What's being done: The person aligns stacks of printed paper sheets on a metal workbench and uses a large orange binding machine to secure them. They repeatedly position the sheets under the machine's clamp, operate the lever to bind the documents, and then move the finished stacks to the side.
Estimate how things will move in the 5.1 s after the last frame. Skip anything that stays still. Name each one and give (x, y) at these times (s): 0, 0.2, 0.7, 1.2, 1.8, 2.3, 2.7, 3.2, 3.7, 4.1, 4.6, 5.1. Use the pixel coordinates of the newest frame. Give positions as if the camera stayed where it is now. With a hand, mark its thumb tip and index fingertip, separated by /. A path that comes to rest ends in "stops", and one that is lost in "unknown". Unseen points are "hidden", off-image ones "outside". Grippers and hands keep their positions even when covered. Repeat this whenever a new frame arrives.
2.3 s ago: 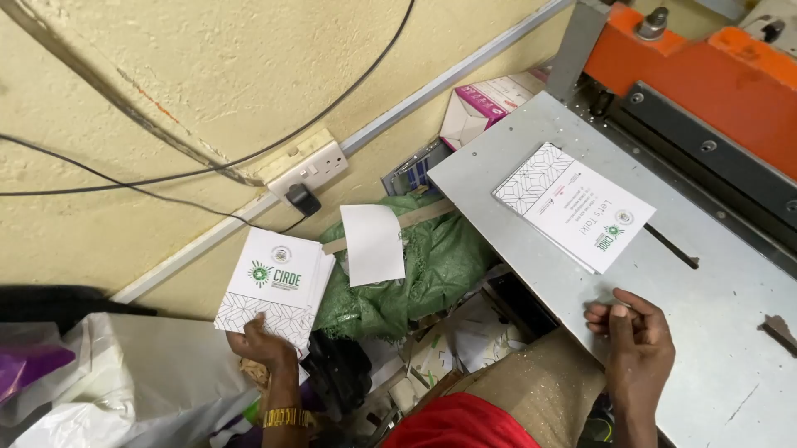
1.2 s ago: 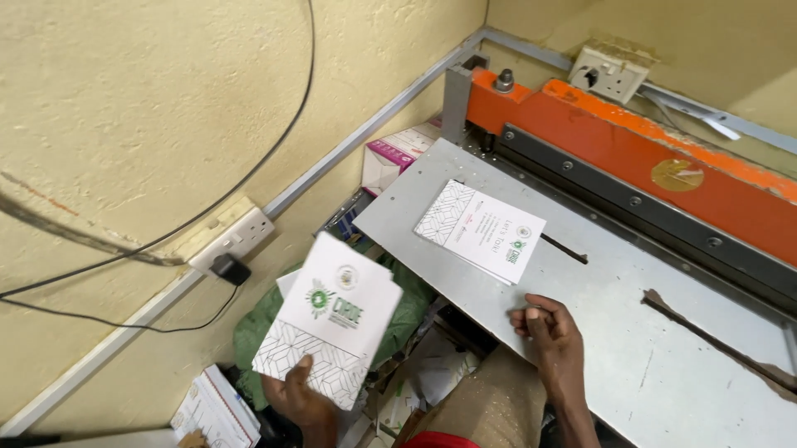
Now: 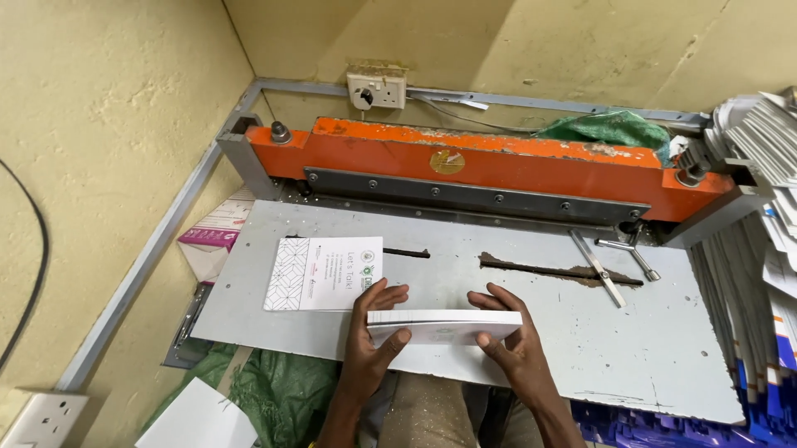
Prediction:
thick stack of CIRDE printed sheets: (443, 326) (445, 324) (445, 330) (362, 260) stops
thin bundle of CIRDE printed sheets: hidden hidden hidden hidden hidden hidden (364, 283) (466, 334) (501, 339) (517, 289) (522, 247) (527, 244)
left hand: (407, 331)/(386, 281) (412, 325)/(400, 315) (416, 331)/(400, 317) (325, 243)/(301, 237) (355, 293)/(355, 288) (353, 290)/(353, 286) (347, 299)/(347, 303) (415, 319)/(420, 304) (465, 331)/(460, 325) (485, 271)/(466, 262) (470, 260)/(462, 254) (479, 254)/(470, 237)
right hand: (478, 336)/(489, 286) (480, 334)/(477, 340) (474, 341)/(465, 342) (411, 276)/(410, 269) (417, 265)/(414, 269) (435, 269)/(427, 271) (443, 273)/(419, 290) (519, 340)/(513, 321) (537, 352)/(536, 351) (577, 339)/(559, 328) (565, 278)/(561, 272) (573, 269)/(578, 258)

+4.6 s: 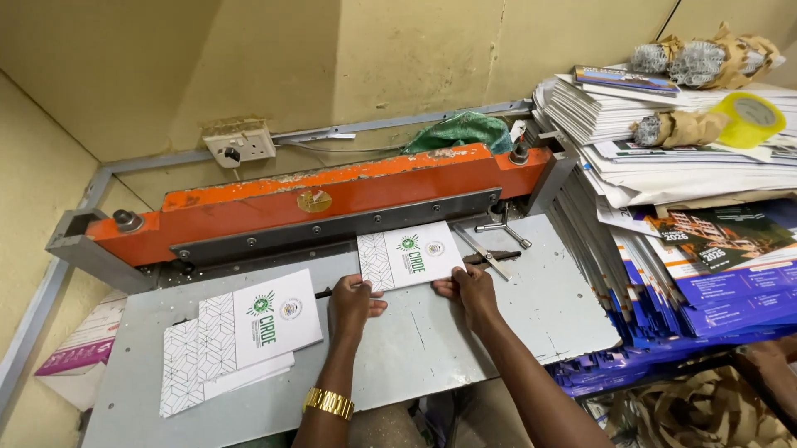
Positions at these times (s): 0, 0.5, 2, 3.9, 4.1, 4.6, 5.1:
thin bundle of CIRDE printed sheets: (411, 256) (414, 252) (406, 253) hidden hidden hidden (386, 263)
left hand: (367, 284)/(362, 280) (373, 276)/(364, 262) (364, 278)/(355, 258) unknown
right hand: (455, 272)/(453, 267) (459, 261)/(462, 250) (455, 261)/(458, 246) unknown

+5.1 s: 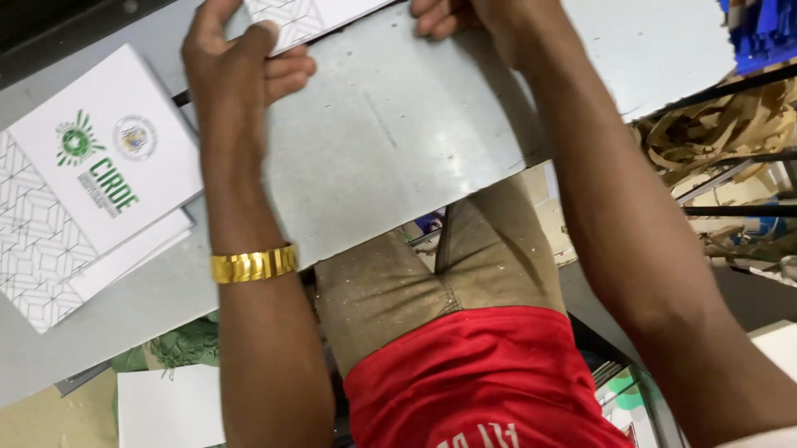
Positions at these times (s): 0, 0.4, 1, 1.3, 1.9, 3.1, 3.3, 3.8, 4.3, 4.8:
thin bundle of CIRDE printed sheets: (311, 15) (348, 3) outside outside outside outside outside outside outside (395, 90)
left hand: (270, 31)/outside (300, 28)/outside (300, 28)/outside (296, 26)/outside (291, 30)/outside (282, 26)/outside (281, 24)/outside (272, 29)/outside (272, 34)/outside (327, 179)/(290, 138)
right hand: outside outside outside outside outside outside outside outside outside (503, 94)/(495, 65)

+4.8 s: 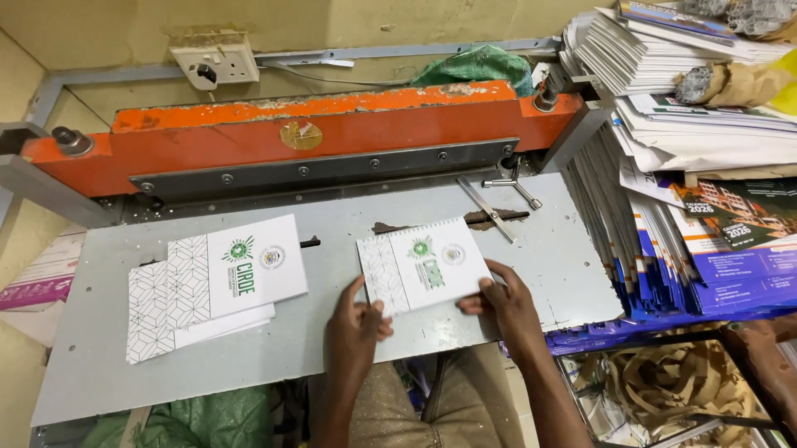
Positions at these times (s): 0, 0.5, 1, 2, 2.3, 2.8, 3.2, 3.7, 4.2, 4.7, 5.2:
thin bundle of CIRDE printed sheets: (426, 265) (563, 282) (555, 274) (557, 283) stops
thin bundle of CIRDE printed sheets: hidden hidden hidden hidden (236, 308) (350, 319) (392, 322) (392, 299) (405, 232) (411, 205) (414, 204)
left hand: (378, 303)/(360, 277) (257, 316)/(252, 300) (251, 301)/(252, 293) (230, 302)/(236, 301) (246, 340)/(250, 342) (277, 332)/(280, 301) (345, 334)/(344, 329) (358, 298)/(321, 283) (358, 234)/(353, 236) (362, 229)/(352, 216) (368, 226)/(357, 210)
right hand: (485, 278)/(484, 264) (622, 313)/(621, 295) (561, 288)/(564, 273) (319, 314)/(310, 308) (318, 302)/(305, 309) (405, 321)/(399, 300) (427, 320)/(430, 318) (447, 319)/(444, 311) (458, 253)/(453, 246) (458, 218)/(463, 209) (460, 216)/(465, 205)

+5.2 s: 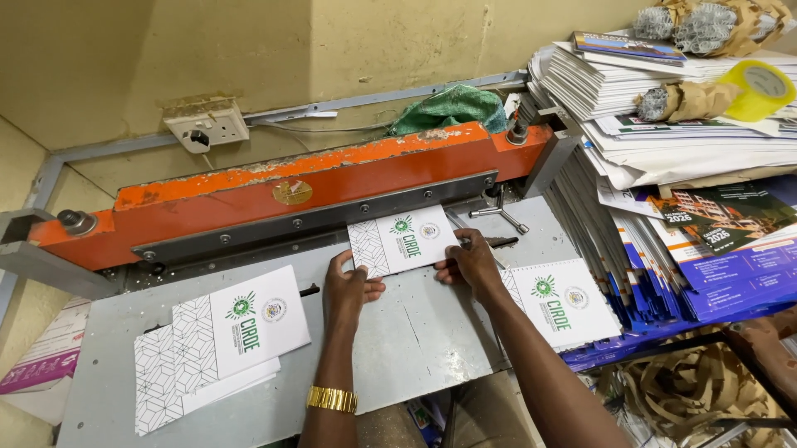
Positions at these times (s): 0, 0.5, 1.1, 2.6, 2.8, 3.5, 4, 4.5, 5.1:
thin bundle of CIRDE printed sheets: (403, 243) (403, 242) (398, 243) (552, 304) stops
thin bundle of CIRDE printed sheets: hidden hidden hidden hidden hidden hidden (296, 369) (390, 340) (397, 338)
left hand: (361, 270)/(350, 254) (364, 268)/(352, 252) (369, 265)/(354, 251) (282, 354)/(280, 347) (279, 351)/(277, 349) (265, 365)/(277, 345) (315, 410)/(307, 392) (350, 356)/(344, 328) (366, 342)/(353, 330)
right hand: (448, 250)/(453, 237) (450, 250)/(455, 236) (452, 251)/(455, 236) (535, 313)/(538, 295) (454, 335)/(449, 320) (318, 335)/(313, 333) (328, 350)/(319, 336) (429, 343)/(425, 325) (434, 336)/(441, 323)

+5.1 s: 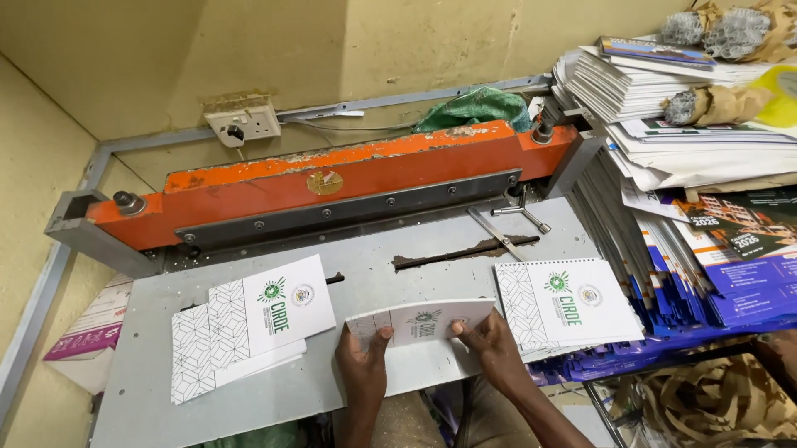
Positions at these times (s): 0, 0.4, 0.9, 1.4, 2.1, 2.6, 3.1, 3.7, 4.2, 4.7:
thin bundle of CIRDE printed sheets: (420, 324) (427, 268) (425, 238) (427, 234) (428, 235) (429, 236) (458, 274) (568, 292) stops
left hand: (390, 324)/(377, 314) (395, 267)/(387, 263) (382, 267)/(370, 258) (387, 260)/(375, 248) (389, 260)/(376, 244) (388, 261)/(376, 245) (393, 314)/(389, 298) (277, 351)/(274, 338) (297, 351)/(288, 334) (296, 348)/(284, 337)
right hand: (456, 322)/(462, 312) (480, 291)/(473, 284) (473, 252)/(476, 243) (475, 246)/(477, 235) (475, 247)/(477, 236) (476, 247)/(478, 236) (523, 283)/(521, 266) (632, 320)/(636, 302) (601, 319)/(601, 305) (331, 300)/(335, 312)

